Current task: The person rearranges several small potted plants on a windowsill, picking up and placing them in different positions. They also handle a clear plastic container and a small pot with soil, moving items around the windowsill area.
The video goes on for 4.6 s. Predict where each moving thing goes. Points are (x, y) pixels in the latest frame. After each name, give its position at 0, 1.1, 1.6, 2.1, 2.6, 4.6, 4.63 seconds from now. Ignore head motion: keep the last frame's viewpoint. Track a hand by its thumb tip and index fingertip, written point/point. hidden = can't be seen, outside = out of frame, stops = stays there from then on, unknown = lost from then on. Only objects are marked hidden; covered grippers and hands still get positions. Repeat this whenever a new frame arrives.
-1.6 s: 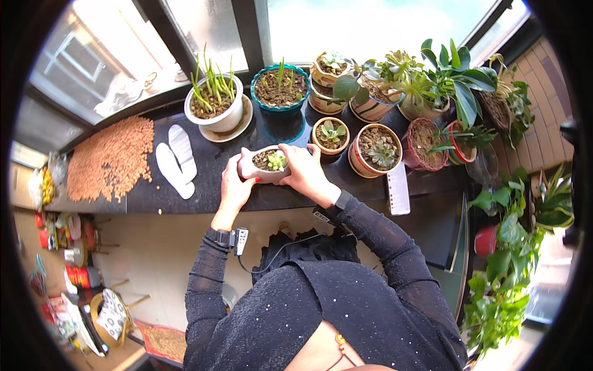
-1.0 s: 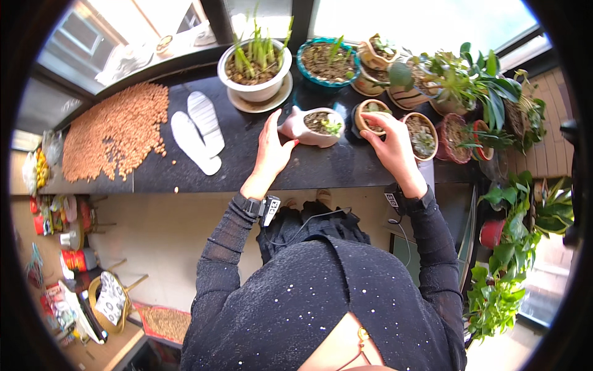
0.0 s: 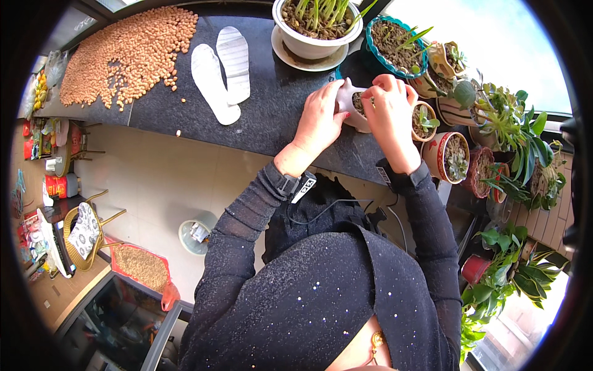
pale pink animal-shaped succulent pot: (356, 107) (365, 110) (370, 112) stops
bits of dried succulent leaves: hidden (379, 93) (382, 93) (387, 100) (385, 95) (410, 93) (412, 94)
left hand: (345, 114)/(342, 80) (351, 113)/(347, 78) (369, 96)/(372, 96) (363, 94)/(363, 92) (360, 95)/(360, 94) (350, 93)/(355, 86) (350, 93)/(354, 86)
right hand: (367, 100)/(370, 98) (381, 97)/(385, 96) (384, 98)/(387, 98) (389, 105)/(392, 107) (388, 100)/(389, 102) (407, 93)/(407, 92) (411, 96)/(409, 95)

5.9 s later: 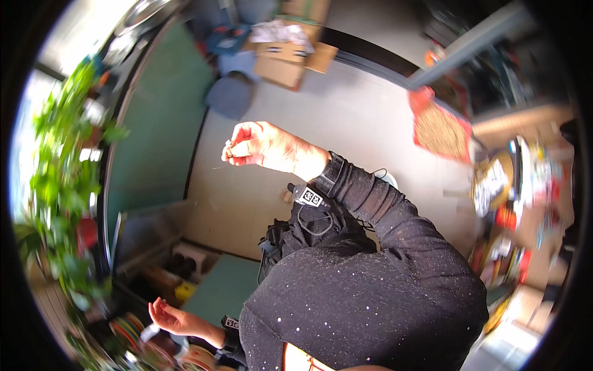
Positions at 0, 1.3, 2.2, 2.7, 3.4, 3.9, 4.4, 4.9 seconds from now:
small pale green waste bin: (386, 180) (369, 191) (371, 188) (371, 188) (367, 186) (265, 241) stops
left hand: (161, 306)/(149, 304) (290, 254)/(289, 244) (304, 295)/(306, 288) (355, 316)/(354, 310) (334, 334)/(333, 332) (318, 337)/(314, 335) (303, 353)/(294, 354) (286, 365)/outside
right hand: (236, 151)/(237, 147) (389, 194)/(390, 192) (401, 187)/(401, 186) (393, 187)/(390, 184) (372, 182)/(368, 177) (308, 213)/(301, 212) (264, 243)/(257, 243) (246, 275)/(241, 274)

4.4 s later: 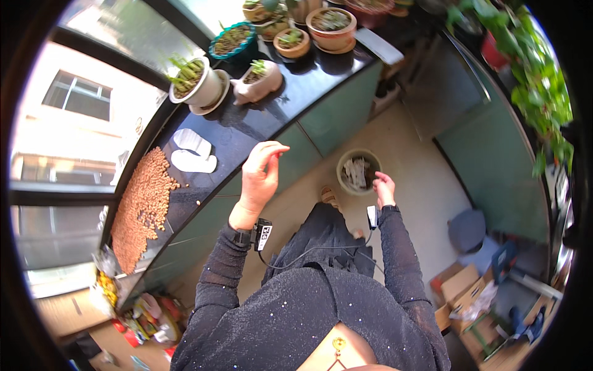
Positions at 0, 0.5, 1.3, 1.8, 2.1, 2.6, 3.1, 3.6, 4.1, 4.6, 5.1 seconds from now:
small withered leaf: hidden hidden hidden hidden (255, 65) (296, 73) hidden hidden hidden hidden hidden
left hand: (275, 154)/(286, 147) (252, 109)/(240, 93) (263, 98)/(243, 82) (264, 98)/(241, 83) (264, 99)/(241, 83) (260, 102)/(240, 85) (257, 107)/(241, 89) stops
right hand: (373, 180)/(375, 172) (364, 145)/(365, 139) (263, 77)/(258, 75) (262, 75)/(262, 74) (257, 64)/(260, 61) (296, 72)/(298, 73) (362, 151)/(362, 150) (357, 144)/(355, 142) (271, 26)/(267, 27) (256, 28)/(254, 26) (254, 21)/(257, 21)

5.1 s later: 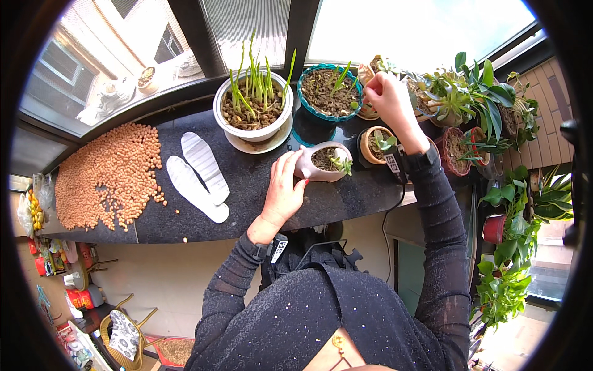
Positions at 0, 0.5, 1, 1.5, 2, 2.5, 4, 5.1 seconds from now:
left hand: (304, 182)/(300, 152) (296, 181)/(295, 151) (294, 171)/(293, 145) (286, 184)/(288, 156) (289, 182)/(293, 154) (291, 179)/(294, 150) (300, 160)/(294, 122) (282, 151)/(274, 120)
right hand: (366, 86)/(368, 88) (374, 202)/(375, 203) (339, 241)/(338, 237) (331, 238)/(330, 233) (334, 241)/(332, 232) (336, 242)/(335, 234) (369, 247)/(367, 238) (364, 204)/(361, 193)

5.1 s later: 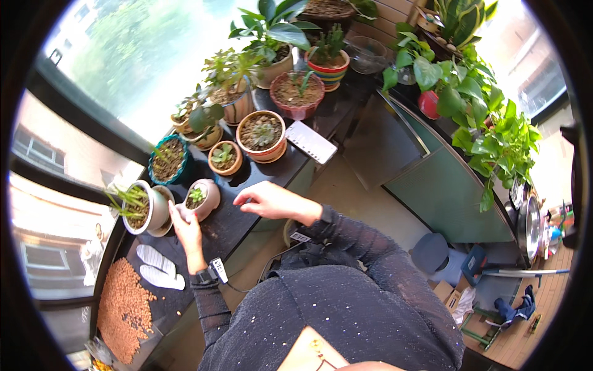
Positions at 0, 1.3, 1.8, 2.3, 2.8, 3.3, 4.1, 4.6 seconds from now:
left hand: (191, 214)/(170, 201) (183, 232)/(165, 214) (182, 234)/(164, 215) unknown
right hand: (243, 209)/(238, 202) (236, 199)/(230, 199) (239, 195)/(233, 196) (240, 194)/(233, 196) (241, 190)/(234, 192) (250, 181)/(242, 184) (264, 166)/(262, 172) (260, 156)/(258, 162)

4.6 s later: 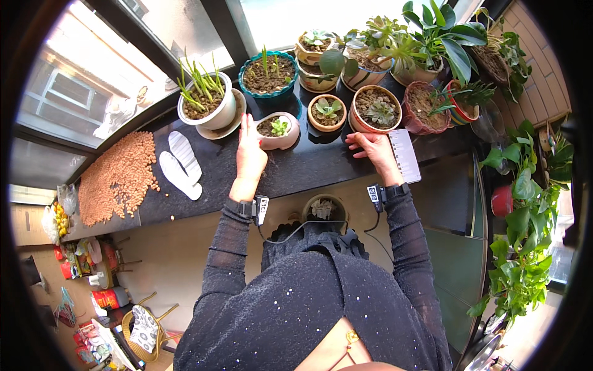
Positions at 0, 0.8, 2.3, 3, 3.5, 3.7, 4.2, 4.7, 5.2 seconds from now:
left hand: (257, 142)/(250, 115) (254, 134)/(247, 109) (334, 170)/(339, 170) (380, 168)/(373, 165) (379, 145)/(386, 153) (378, 143)/(396, 153) (370, 142)/(391, 151) (358, 186)/(356, 190) (397, 216)/(392, 219)
right hand: (354, 133)/(347, 136) (307, 159)/(304, 156) (397, 281)/(395, 276) (407, 321)/(406, 316) (392, 339)/(391, 334) (392, 341)/(392, 336) (396, 338)/(396, 333) (436, 309)/(434, 306) (440, 299)/(438, 296)

